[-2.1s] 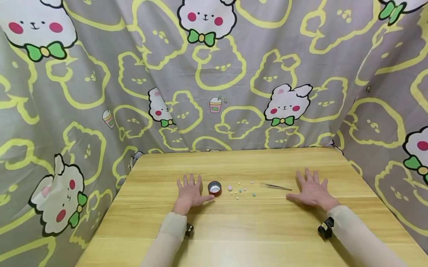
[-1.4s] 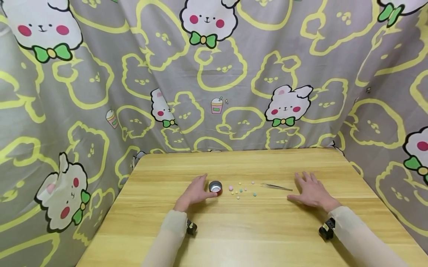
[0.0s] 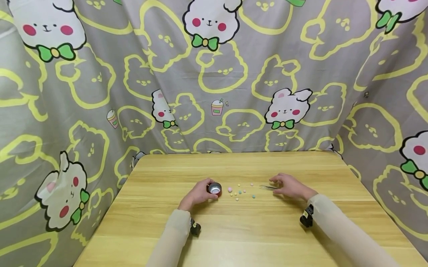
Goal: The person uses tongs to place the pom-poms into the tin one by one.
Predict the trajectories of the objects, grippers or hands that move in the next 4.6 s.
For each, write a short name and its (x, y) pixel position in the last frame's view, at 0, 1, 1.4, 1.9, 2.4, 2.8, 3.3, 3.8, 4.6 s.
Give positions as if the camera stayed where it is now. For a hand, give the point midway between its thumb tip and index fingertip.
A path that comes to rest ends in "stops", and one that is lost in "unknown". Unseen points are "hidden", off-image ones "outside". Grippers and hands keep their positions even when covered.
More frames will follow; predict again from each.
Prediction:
metal tweezers: (274, 188) (273, 187) (273, 188) (278, 187) (279, 185) (276, 185) (271, 184) (264, 184) (264, 184)
right hand: (272, 188) (272, 190) (272, 190) (277, 189) (278, 187) (274, 186) (269, 186) (263, 186) (261, 186)

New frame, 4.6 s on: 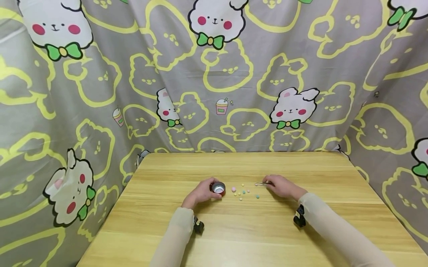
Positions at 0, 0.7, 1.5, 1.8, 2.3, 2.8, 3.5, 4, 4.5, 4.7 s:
metal tweezers: (268, 185) (269, 185) (269, 184) (269, 183) (265, 181) (259, 178) (246, 176) (238, 177) (234, 179) (232, 181)
small pink pom-pom: (256, 184) (257, 185) (257, 184) (257, 183) (253, 181) (247, 179) (234, 177) (227, 179) (223, 182) (222, 183)
right hand: (265, 186) (267, 186) (267, 186) (267, 185) (263, 182) (256, 180) (244, 178) (235, 180) (231, 182) (230, 183)

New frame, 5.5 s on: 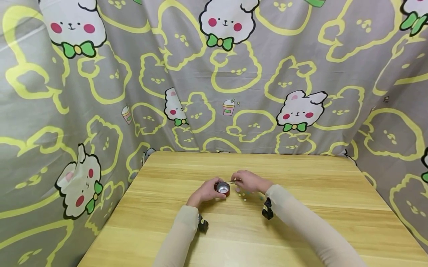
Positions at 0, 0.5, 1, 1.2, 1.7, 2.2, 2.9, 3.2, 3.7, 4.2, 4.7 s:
metal tweezers: (235, 182) (237, 181) (246, 180) (249, 180) (256, 182) (261, 184) (267, 187) (270, 190) (273, 193) stops
right hand: (233, 184) (235, 183) (244, 182) (248, 183) (255, 185) (261, 185) (267, 190) (269, 193) (272, 197) stops

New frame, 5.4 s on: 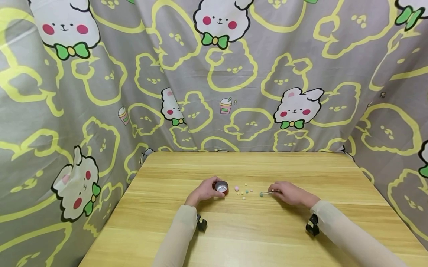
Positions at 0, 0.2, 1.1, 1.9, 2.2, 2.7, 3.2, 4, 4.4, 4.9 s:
metal tweezers: (272, 192) (272, 191) (267, 183) (258, 177) (254, 176) (247, 176) (240, 177) (234, 180) (234, 180) (237, 179)
teal pom-pom: (261, 195) (261, 193) (256, 184) (247, 179) (243, 179) (237, 178) (229, 180) (224, 184) (223, 189) (223, 189)
right hand: (271, 195) (271, 193) (266, 185) (256, 180) (252, 179) (246, 179) (238, 180) (231, 184) (231, 183) (236, 182)

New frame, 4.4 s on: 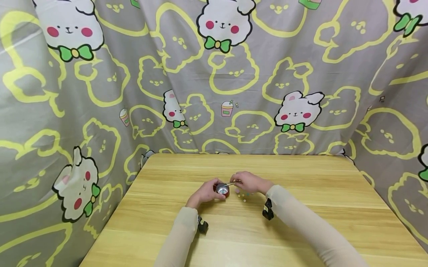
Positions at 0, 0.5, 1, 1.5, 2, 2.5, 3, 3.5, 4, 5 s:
metal tweezers: (235, 182) (238, 182) (250, 180) (258, 186) (262, 189) (262, 190) (263, 190) (265, 187) (263, 183) (246, 179)
small pink pom-pom: (253, 193) (253, 193) (253, 193) (253, 193) (253, 193) (253, 193) (253, 193) (255, 188) (253, 185) (236, 181)
right hand: (232, 186) (237, 184) (250, 183) (259, 188) (262, 192) (262, 193) (263, 194) (265, 190) (262, 186) (246, 181)

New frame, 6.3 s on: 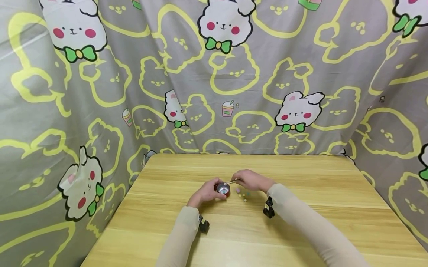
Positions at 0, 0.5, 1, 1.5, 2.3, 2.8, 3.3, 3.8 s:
metal tweezers: (235, 181) (235, 182) (237, 181) (246, 179) (256, 186) (258, 189) stops
right hand: (234, 184) (233, 185) (235, 184) (245, 181) (257, 190) (257, 192) stops

